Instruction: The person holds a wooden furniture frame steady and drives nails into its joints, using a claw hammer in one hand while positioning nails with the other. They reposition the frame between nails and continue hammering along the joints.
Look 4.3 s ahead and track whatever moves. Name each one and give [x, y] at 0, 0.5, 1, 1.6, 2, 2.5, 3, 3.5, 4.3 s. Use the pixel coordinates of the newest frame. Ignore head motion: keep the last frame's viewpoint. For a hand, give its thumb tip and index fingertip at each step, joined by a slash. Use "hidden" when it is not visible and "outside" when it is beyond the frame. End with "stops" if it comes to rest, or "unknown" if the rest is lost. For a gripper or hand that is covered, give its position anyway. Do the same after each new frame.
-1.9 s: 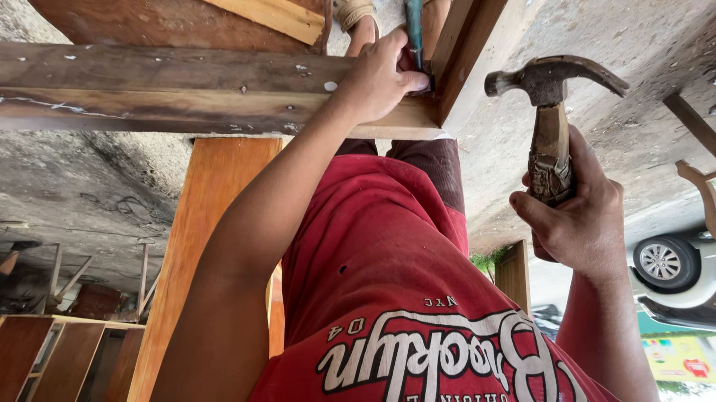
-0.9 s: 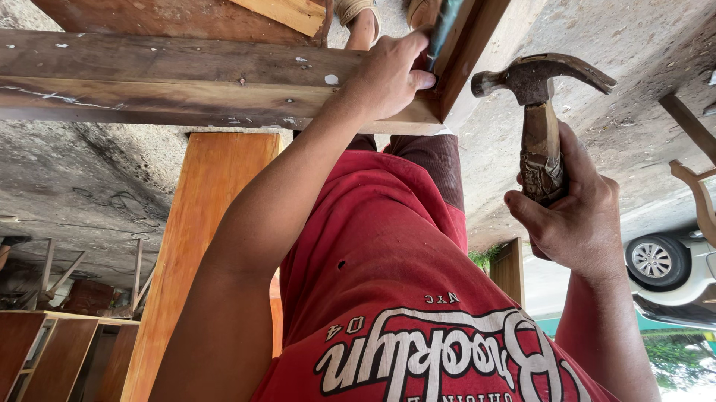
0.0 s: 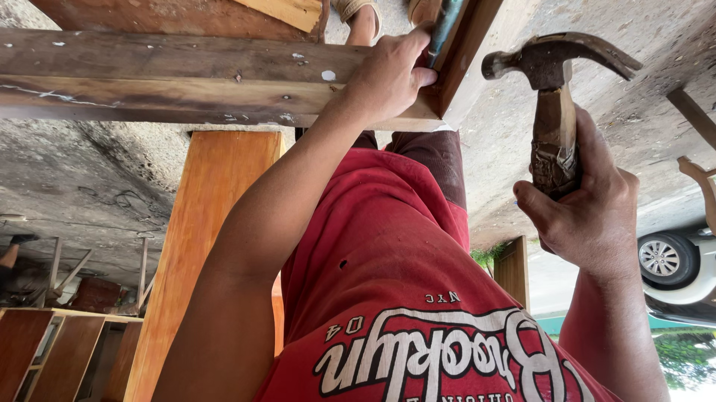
claw hammer with taped wooden handle: [555, 117] [551, 112] [567, 55] [600, 57] [667, 73] [563, 65] [582, 68] [640, 80] [631, 82]
chisel with teal handle: [443, 27] [444, 31] [439, 30] [437, 33] [431, 33] [432, 28] [430, 29] [420, 43] [424, 39]
left hand: [437, 72]/[430, 49] [431, 77]/[432, 50] [427, 78]/[421, 55] [420, 76]/[414, 57] [423, 72]/[416, 56] [420, 74]/[414, 50] [415, 77]/[410, 59] [416, 77]/[409, 57] [403, 81]/[394, 60]
right hand: [521, 186]/[566, 107] [520, 177]/[573, 100] [532, 125]/[589, 70] [537, 112]/[577, 42] [546, 129]/[601, 59] [531, 146]/[592, 72] [530, 136]/[581, 57] [532, 132]/[576, 51] [532, 138]/[577, 80]

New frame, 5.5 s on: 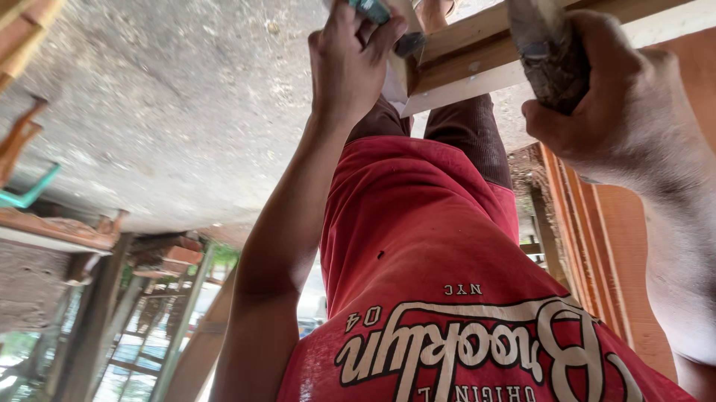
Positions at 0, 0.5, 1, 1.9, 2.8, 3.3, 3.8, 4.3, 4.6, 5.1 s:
claw hammer with taped wooden handle: [539, 33] outside outside outside outside outside [484, 16] outside [478, 19] outside
chisel with teal handle: [378, 16] [411, 10] [419, 16] [408, 5] [406, 14] [413, 13] [414, 21] [405, 15] [409, 20] [407, 21]
left hand: [406, 22]/[384, 15] [429, 16]/[412, 7] [439, 27]/[416, 14] [426, 19]/outside [430, 24]/[410, 18] [431, 32]/[413, 21] [430, 34]/[409, 13] [421, 33]/outside [429, 34]/[408, 16] [428, 36]/[410, 21]
right hand: [540, 99]/[567, 27] [558, 61]/[572, 0] [564, 39]/[568, 5] [556, 38]/outside [551, 50]/[553, 1] [548, 47]/outside [536, 46]/outside [531, 60]/outside [527, 64]/outside [534, 72]/outside

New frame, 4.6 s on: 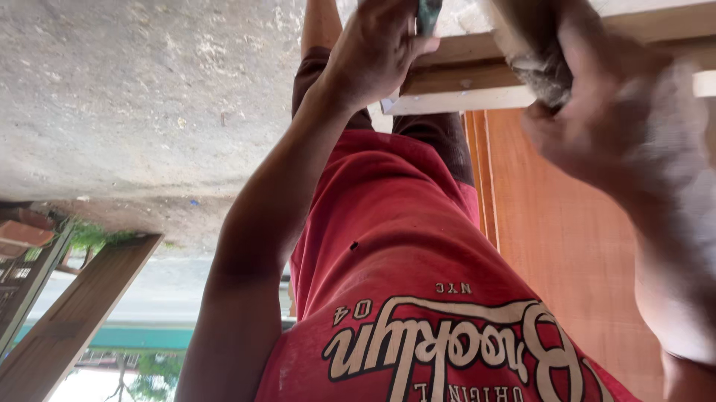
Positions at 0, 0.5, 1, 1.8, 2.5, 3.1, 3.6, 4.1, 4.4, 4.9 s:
claw hammer with taped wooden handle: [528, 39] [651, 19] [521, 53] [563, 37] [606, 20] [629, 38] [674, 3] outside [661, 3] outside
chisel with teal handle: [426, 18] [421, 18] [421, 31] [412, 31] [408, 17] [412, 114] [430, 196] [553, 210] [632, 220] [570, 90]
large wooden frame: [470, 74] [470, 74] [470, 74] [470, 74] [470, 74] [507, 56] [523, 35] [545, 25] [541, 26] [532, 12]
left hand: [440, 38]/[429, 15] [436, 40]/[425, 20] [433, 40]/[425, 25] [416, 26]/[406, 22] [413, 35]/[403, 18] [409, 109]/[388, 39] [461, 218]/[425, 213] [549, 384]/[526, 366] [614, 228]/[622, 215] [581, 78]/[530, 28]
right hand: [551, 92]/[572, 6] [558, 100]/outside [547, 83]/[555, 28] unknown

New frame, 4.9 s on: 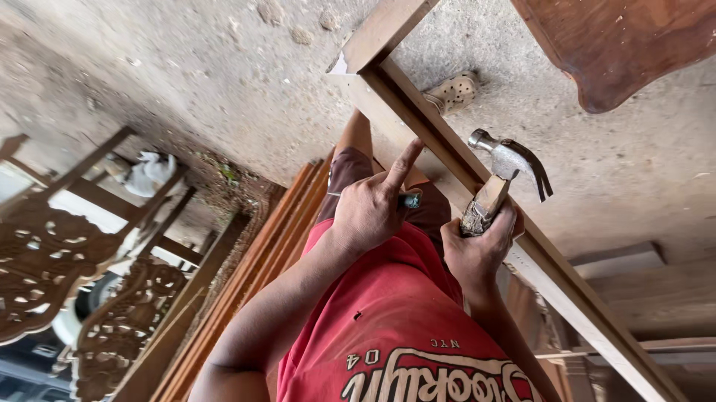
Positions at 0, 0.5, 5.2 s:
claw hammer with taped wooden handle: [492, 194] [506, 195] [539, 105]
large wooden frame: [431, 134] [430, 135] [438, 164]
left hand: [410, 200]/[415, 143] [402, 212]/[412, 161] unknown
right hand: [458, 223]/[493, 193] [466, 224]/[503, 190] [559, 158]/[627, 86]

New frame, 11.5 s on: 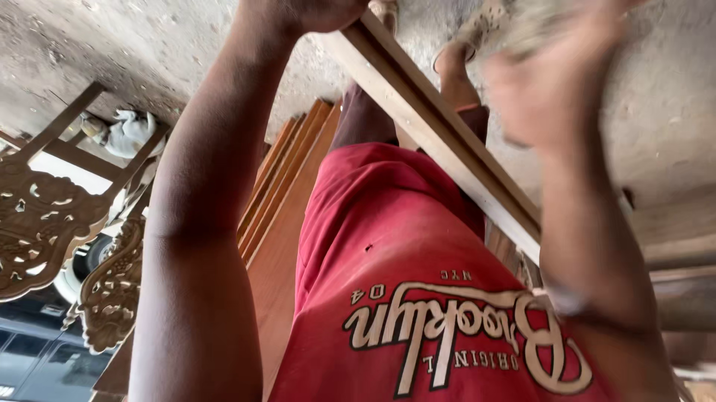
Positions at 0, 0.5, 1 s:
claw hammer with taped wooden handle: [543, 31] [579, 53] [514, 82]
chisel with teal handle: hidden outside [366, 49]
right hand: [521, 46]/outside [548, 105]/[577, 53] [508, 134]/[526, 79]

